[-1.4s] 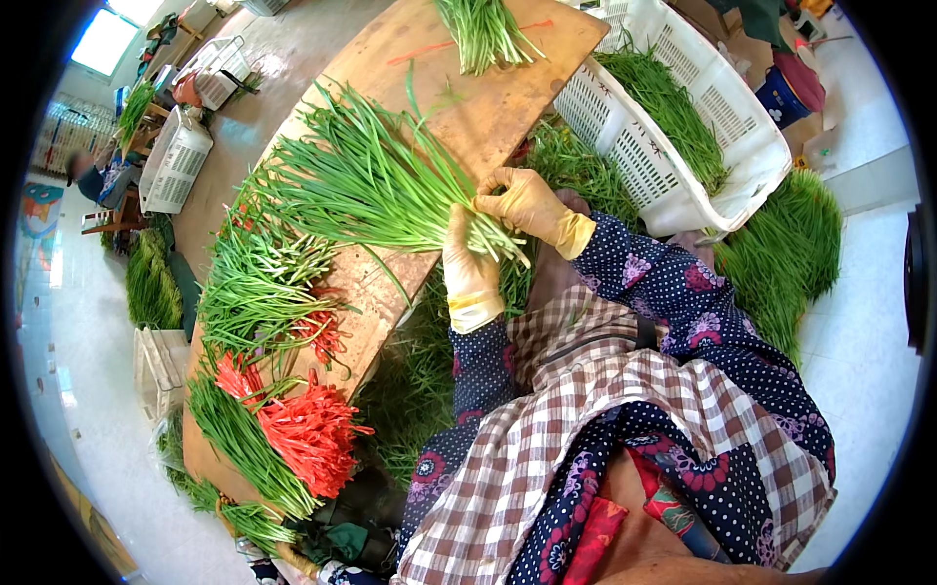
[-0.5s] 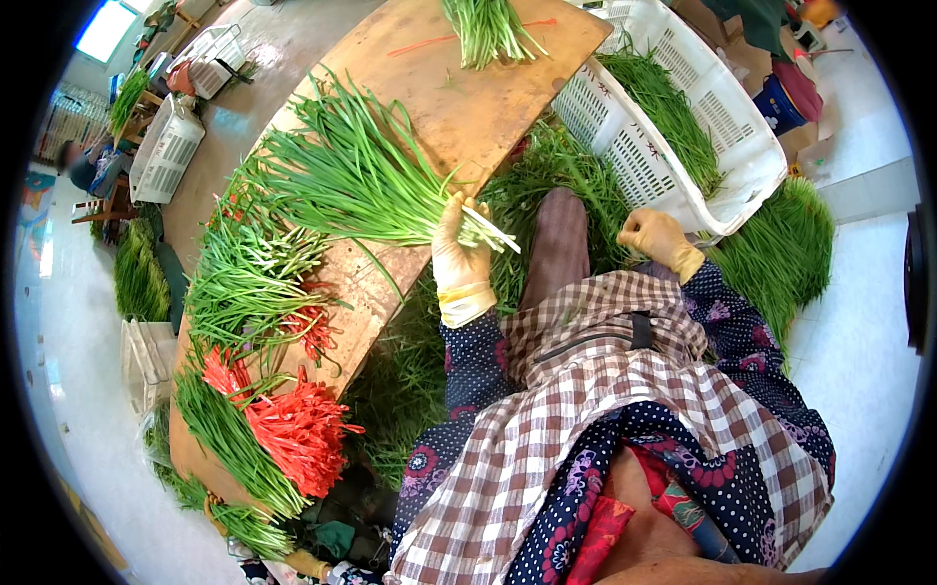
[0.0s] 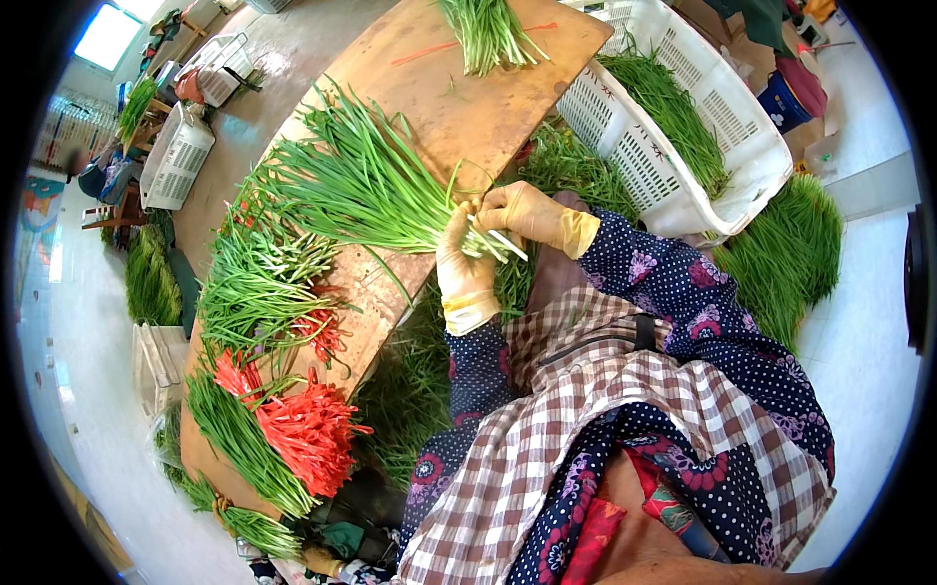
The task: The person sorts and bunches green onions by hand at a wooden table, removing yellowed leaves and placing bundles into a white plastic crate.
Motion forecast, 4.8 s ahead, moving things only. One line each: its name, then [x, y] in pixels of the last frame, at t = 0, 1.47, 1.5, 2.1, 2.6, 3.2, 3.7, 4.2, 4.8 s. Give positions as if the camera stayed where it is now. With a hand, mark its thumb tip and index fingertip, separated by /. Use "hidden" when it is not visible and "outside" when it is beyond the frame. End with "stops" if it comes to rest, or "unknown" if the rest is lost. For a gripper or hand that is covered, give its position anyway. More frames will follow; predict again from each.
bunch of trimmed green onions: [389, 190] [385, 192] [385, 190] [397, 202] [409, 206] [403, 203] [436, 216] [469, 227] [452, 197]
left hand: [459, 212]/[463, 202] [458, 210]/[457, 201] [458, 209]/[458, 201] [490, 231]/[492, 222] [493, 235]/[495, 226] [493, 238]/[495, 229] [563, 261]/[567, 249] [510, 255]/[516, 238] [478, 204]/[468, 189]
right hand: [478, 222]/[478, 225] [610, 273]/[594, 256] [615, 276]/[599, 243] [450, 193]/[462, 206] [482, 178]/[480, 147] [578, 191]/[568, 185] [489, 253]/[460, 204] [523, 289]/[495, 240] [488, 249]/[483, 169]

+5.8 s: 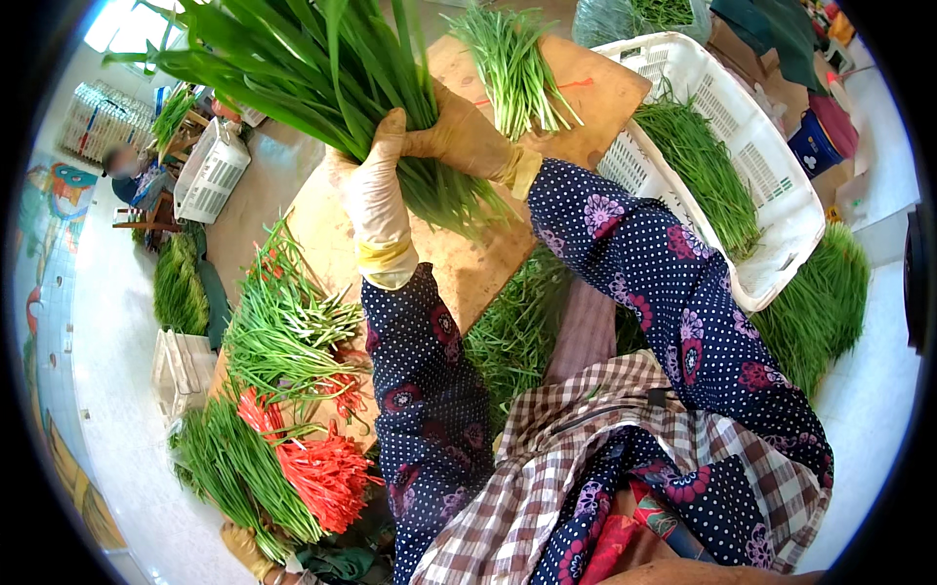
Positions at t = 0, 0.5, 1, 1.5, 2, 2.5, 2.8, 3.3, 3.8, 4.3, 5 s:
bunch of trimmed green onions: [366, 102] [375, 38] [467, 73] [484, 105] [478, 102] [496, 98] [482, 103] [489, 61] stops
bunch of untrimmed green onions: hidden hidden hidden hidden hidden hidden hidden hidden [715, 190] [697, 195] [695, 194]
left hand: [392, 116]/[364, 98] [377, 35]/[356, 17] [443, 1]/[446, 3] [453, 36]/[449, 34] [447, 42]/[461, 44] [486, 50]/[454, 45] [489, 53]/[453, 49] [469, 64]/[450, 45] [448, 50]/[433, 40] [479, 33]/[451, 7] [714, 200]/[678, 164]
right hand: [380, 156]/[388, 67] [371, 83]/[384, 26] [432, 18]/[452, 28] [453, 46]/[472, 54] [472, 38]/[485, 50] [504, 41]/[515, 31] [505, 79]/[500, 68] [754, 146]/[750, 151] [747, 250]/[750, 253] [741, 260]/[749, 258] [740, 250]/[750, 255]

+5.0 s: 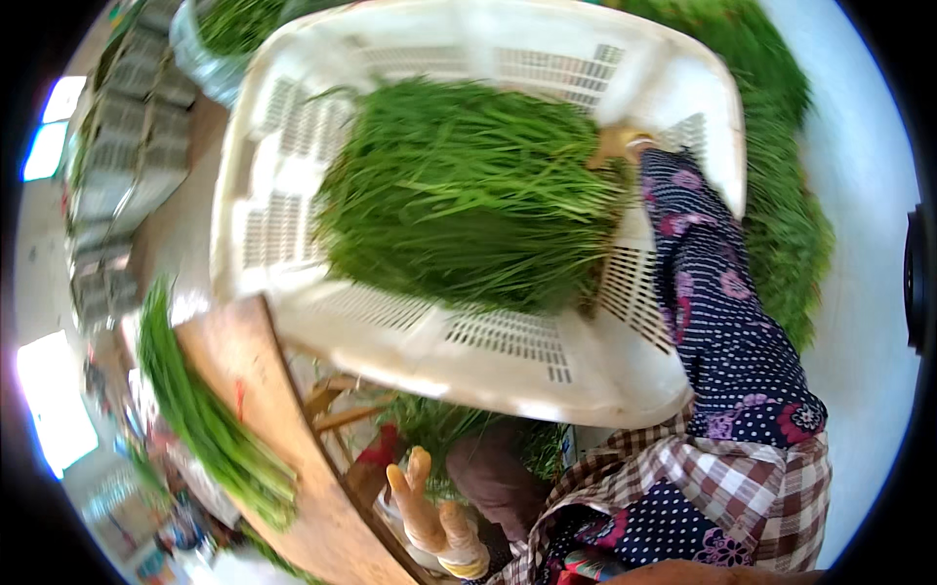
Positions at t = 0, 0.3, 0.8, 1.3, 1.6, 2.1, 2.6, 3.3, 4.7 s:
bunch of untrimmed green onions: [490, 154] [489, 139] [488, 131] [484, 143] [519, 146] outside [371, 546] [407, 553] outside
left hand: [448, 498]/[385, 466] [441, 458]/[385, 410] [514, 157]/[524, 169] [534, 144]/[559, 153] [631, 173]/[613, 161] outside [420, 557]/[411, 531] [475, 561]/[471, 536] outside
right hand: [595, 167]/[614, 147] [584, 151]/[594, 129] [569, 126]/[572, 100] [555, 186]/[563, 191] [585, 216]/[584, 211] outside/[396, 566] [443, 543]/[432, 512] [414, 525]/[413, 500] outside

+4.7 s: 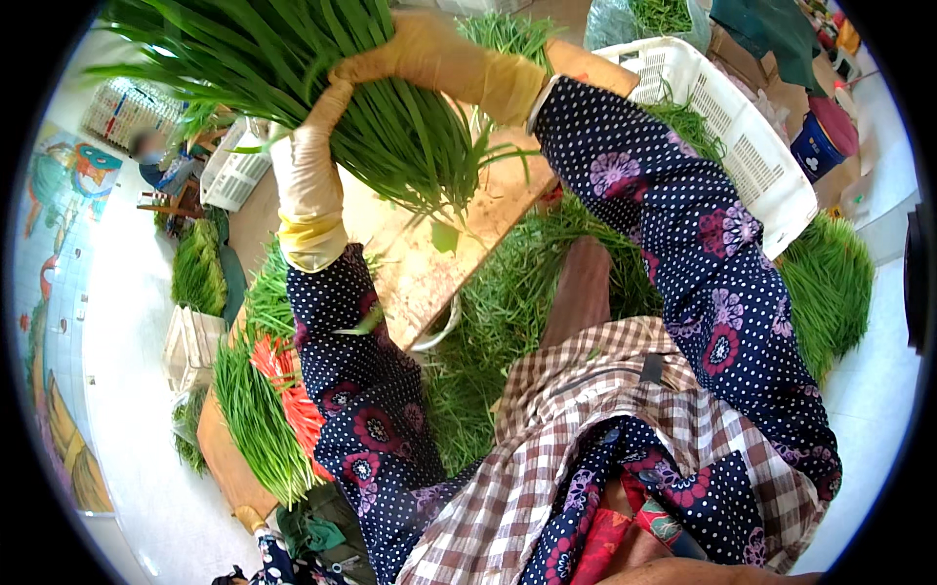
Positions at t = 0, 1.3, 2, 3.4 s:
bunch of untrimmed green onions: [329, 80] [361, 117] [324, 131] [297, 298]
left hand: [348, 85]/[324, 67] [299, 28]/[296, 23] [259, 37]/[257, 35] [54, 199]/[72, 226]
right hand: [342, 80]/[341, 50] [359, 55]/[375, 5] [403, 133]/[397, 78] [484, 299]/[415, 194]

